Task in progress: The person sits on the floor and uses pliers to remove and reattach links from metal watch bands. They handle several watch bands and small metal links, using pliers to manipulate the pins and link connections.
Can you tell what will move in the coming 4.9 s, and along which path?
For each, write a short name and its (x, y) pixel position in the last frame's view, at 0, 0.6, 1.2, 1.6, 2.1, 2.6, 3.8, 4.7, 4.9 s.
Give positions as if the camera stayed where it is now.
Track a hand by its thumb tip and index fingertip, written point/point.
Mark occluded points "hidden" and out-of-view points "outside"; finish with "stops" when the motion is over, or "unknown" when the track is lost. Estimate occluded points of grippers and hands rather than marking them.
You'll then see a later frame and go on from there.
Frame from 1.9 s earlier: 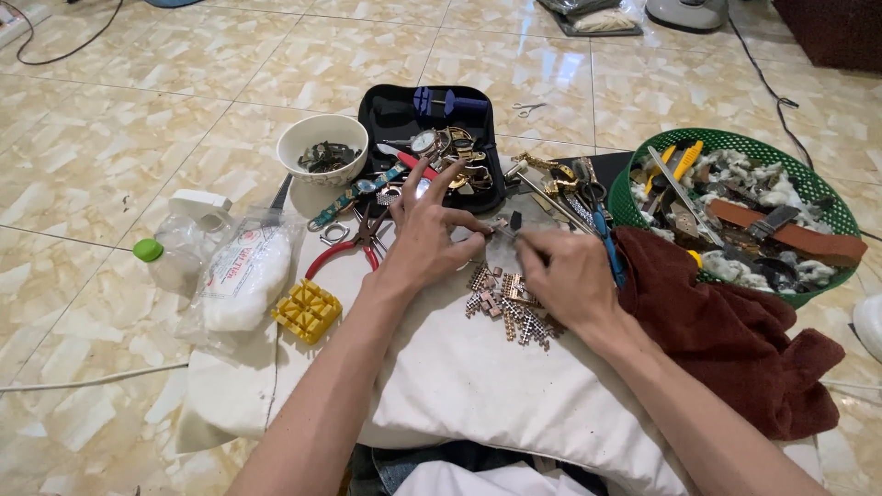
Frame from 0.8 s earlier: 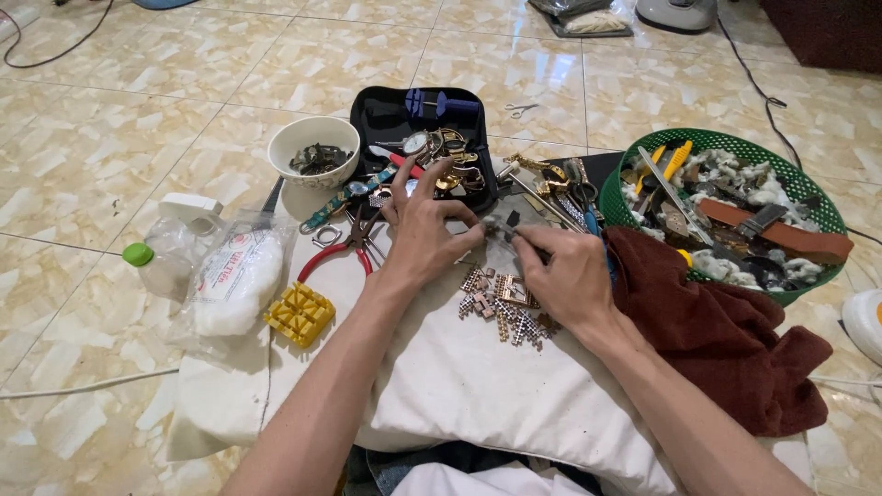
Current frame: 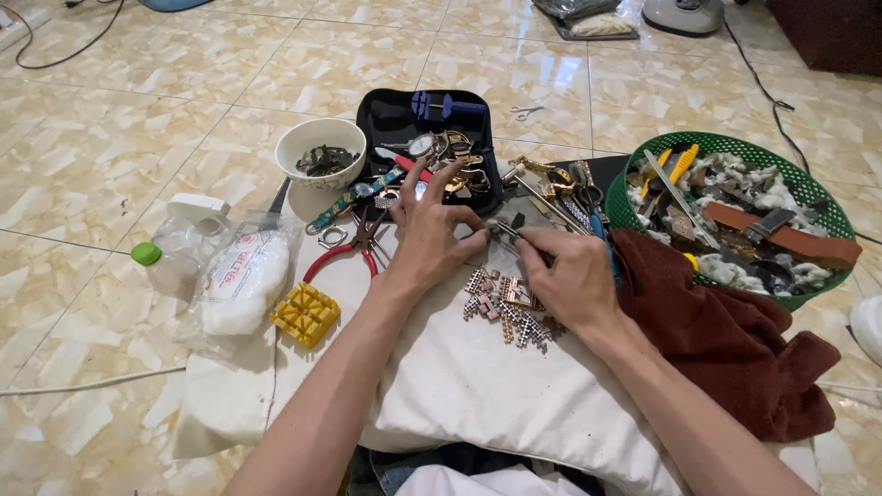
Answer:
metal tweezers: (518, 238) (532, 238) (531, 236) (531, 234) (531, 234) (512, 237) (506, 225) (515, 247) (492, 253)
small metal watch band link piece: (495, 229) (497, 230) (498, 229) (494, 227) (484, 216) (486, 218) (470, 209) hidden hidden
left hand: (486, 236)/(483, 235) (489, 239)/(483, 233) (491, 239)/(484, 233) (487, 231)/(483, 229) (470, 218)/(470, 219) (473, 219)/(474, 225) (444, 205)/(446, 195) (502, 240)/(514, 235) (483, 245)/(499, 243)
right hand: (526, 240)/(518, 233) (536, 240)/(525, 232) (537, 238)/(527, 233) (534, 238)/(527, 229) (533, 239)/(526, 229) (514, 244)/(509, 237) (509, 231)/(511, 227) (594, 232)/(584, 202) (598, 228)/(590, 200)

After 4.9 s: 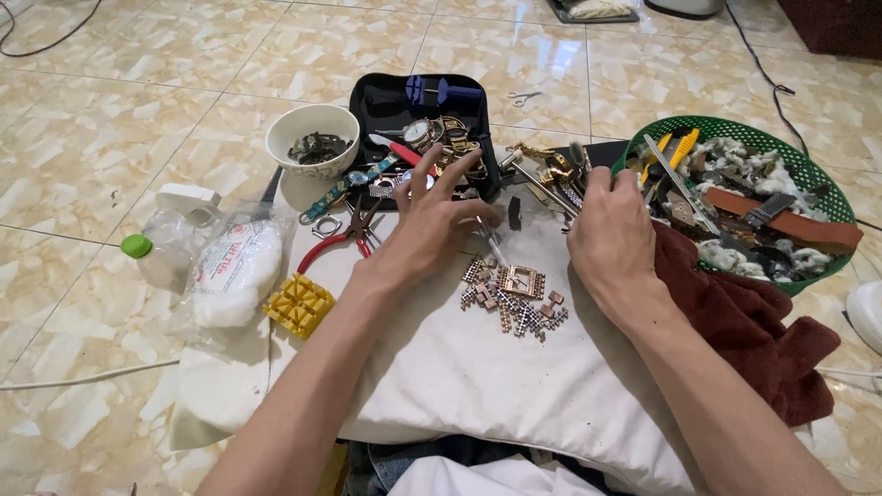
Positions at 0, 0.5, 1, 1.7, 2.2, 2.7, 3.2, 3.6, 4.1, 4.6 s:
metal tweezers: (492, 242) (445, 238) (445, 250) (445, 239) (444, 227) stops
blue-handled toothbrush: hidden (541, 210) (550, 246) (552, 244) (541, 228) (540, 247) (523, 269) (555, 236) (520, 260) (528, 247)
square rose-gold watch case: (521, 281) (521, 281) (521, 281) (498, 294) (492, 286) (502, 296) (507, 315) stops
left hand: (483, 234)/(499, 231) (442, 217)/(462, 231) (452, 228)/(462, 228) (491, 241)/(488, 234) (521, 290)/(502, 275) (538, 302)/(514, 290) (459, 235)/(436, 225) (449, 234)/(436, 226) (444, 234)/(436, 225) (431, 232)/(428, 225)
right hand: (600, 216)/(593, 187) (554, 215)/(532, 196) (538, 231)/(535, 223) (542, 221)/(535, 210) (541, 232)/(532, 223) (552, 245)/(540, 234) (525, 267)/(503, 257) (562, 250)/(541, 235) (528, 261)/(503, 249) (541, 252)/(517, 246)

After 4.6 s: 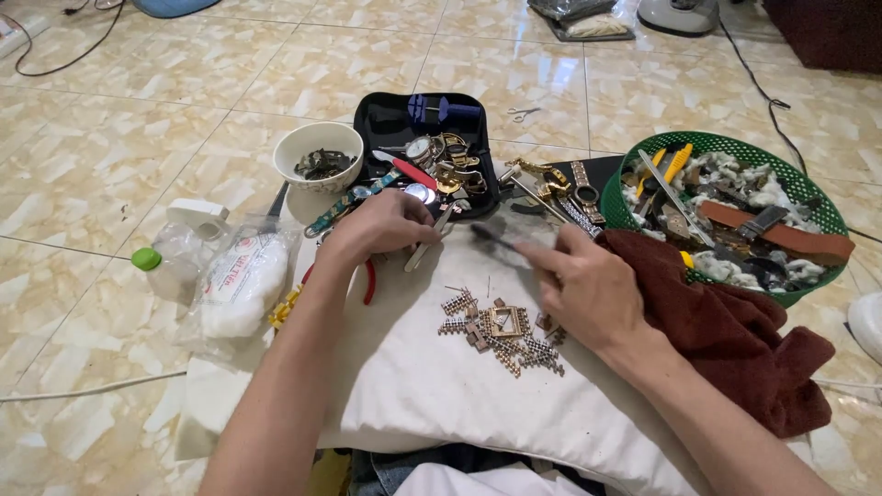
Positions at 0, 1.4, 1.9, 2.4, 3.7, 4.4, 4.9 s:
blue-handled toothbrush: (524, 252) (508, 258) (561, 254) (528, 284) (558, 240) (543, 242) (556, 233)
right hand: (539, 258)/(516, 252) (524, 266)/(496, 254) (576, 266)/(555, 253) (546, 292)/(526, 284) (551, 257)/(543, 240) (552, 260)/(545, 240) (563, 249)/(566, 236)

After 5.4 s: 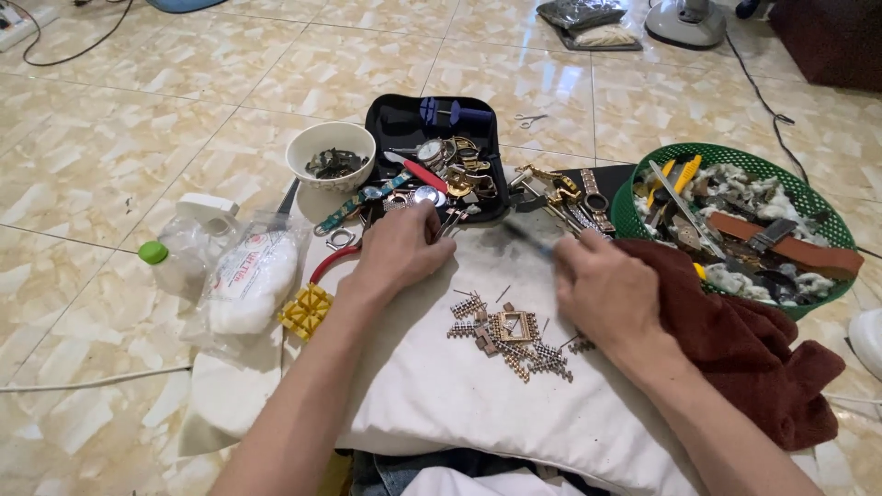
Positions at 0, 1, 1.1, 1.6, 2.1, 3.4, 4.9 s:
blue-handled toothbrush: (549, 254) (558, 235) (557, 229) hidden hidden hidden (576, 258)
short metal watch band segment: hidden hidden hidden (513, 250) (480, 241) (452, 221) (455, 218)
left hand: (444, 245)/(434, 239) (448, 243)/(434, 230) (451, 243)/(437, 217) (515, 259)/(521, 240) (484, 239)/(490, 233) (464, 216)/(473, 212) (467, 221)/(468, 211)
right hand: (563, 269)/(559, 255) (564, 243)/(569, 234) (553, 236)/(558, 224) (525, 249)/(525, 236) (526, 250)/(514, 247) (502, 267)/(494, 264) (479, 344)/(467, 319)

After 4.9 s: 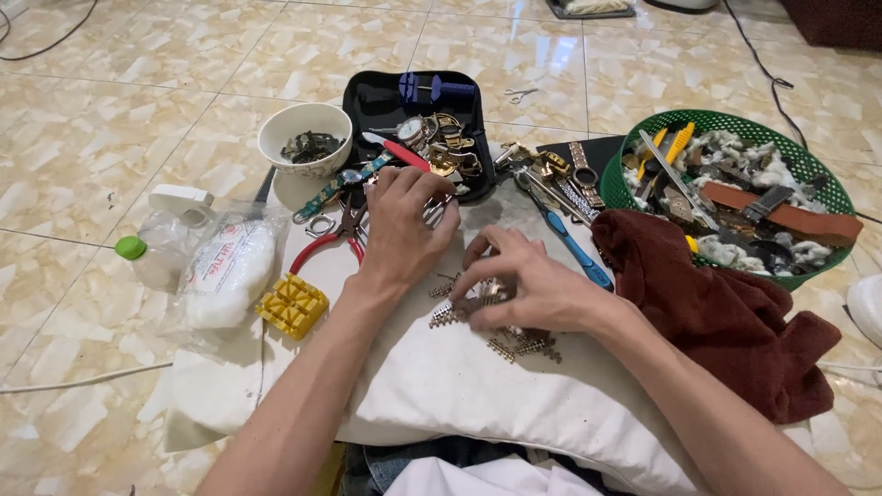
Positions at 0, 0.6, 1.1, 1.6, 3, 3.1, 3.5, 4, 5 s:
short metal watch band segment: (441, 201) (493, 213) (490, 221) (482, 217) (499, 220) (497, 216) (493, 216) (488, 220) (496, 226)
left hand: (453, 204)/(454, 193) (495, 220)/(494, 202) (484, 214)/(493, 201) (474, 207)/(484, 196) (492, 221)/(498, 209) (487, 217)/(496, 207) (484, 214)/(492, 204) (477, 212)/(486, 205) (490, 228)/(496, 219)
right hand: (468, 329)/(455, 304) (505, 217)/(504, 205) (508, 221)/(510, 201) (488, 274)/(470, 269) (551, 215)/(557, 204) (529, 209)/(533, 200) (504, 195)/(508, 181) (511, 227)/(504, 204) (505, 235)/(503, 215)

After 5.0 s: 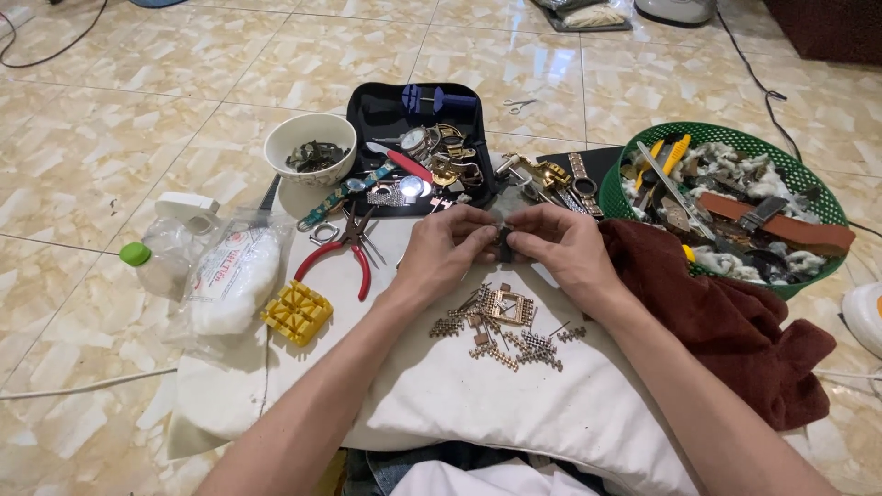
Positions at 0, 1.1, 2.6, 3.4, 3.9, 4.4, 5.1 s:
small dark abrasive strip: (504, 242) (504, 242) (505, 248) (504, 246) (505, 246) (519, 226) (504, 231)
right hand: (506, 242)/(505, 222) (511, 235)/(513, 227) (509, 242)/(509, 230) (508, 239)/(509, 230) (506, 242)/(506, 231) (519, 230)/(523, 203) (506, 241)/(505, 222)

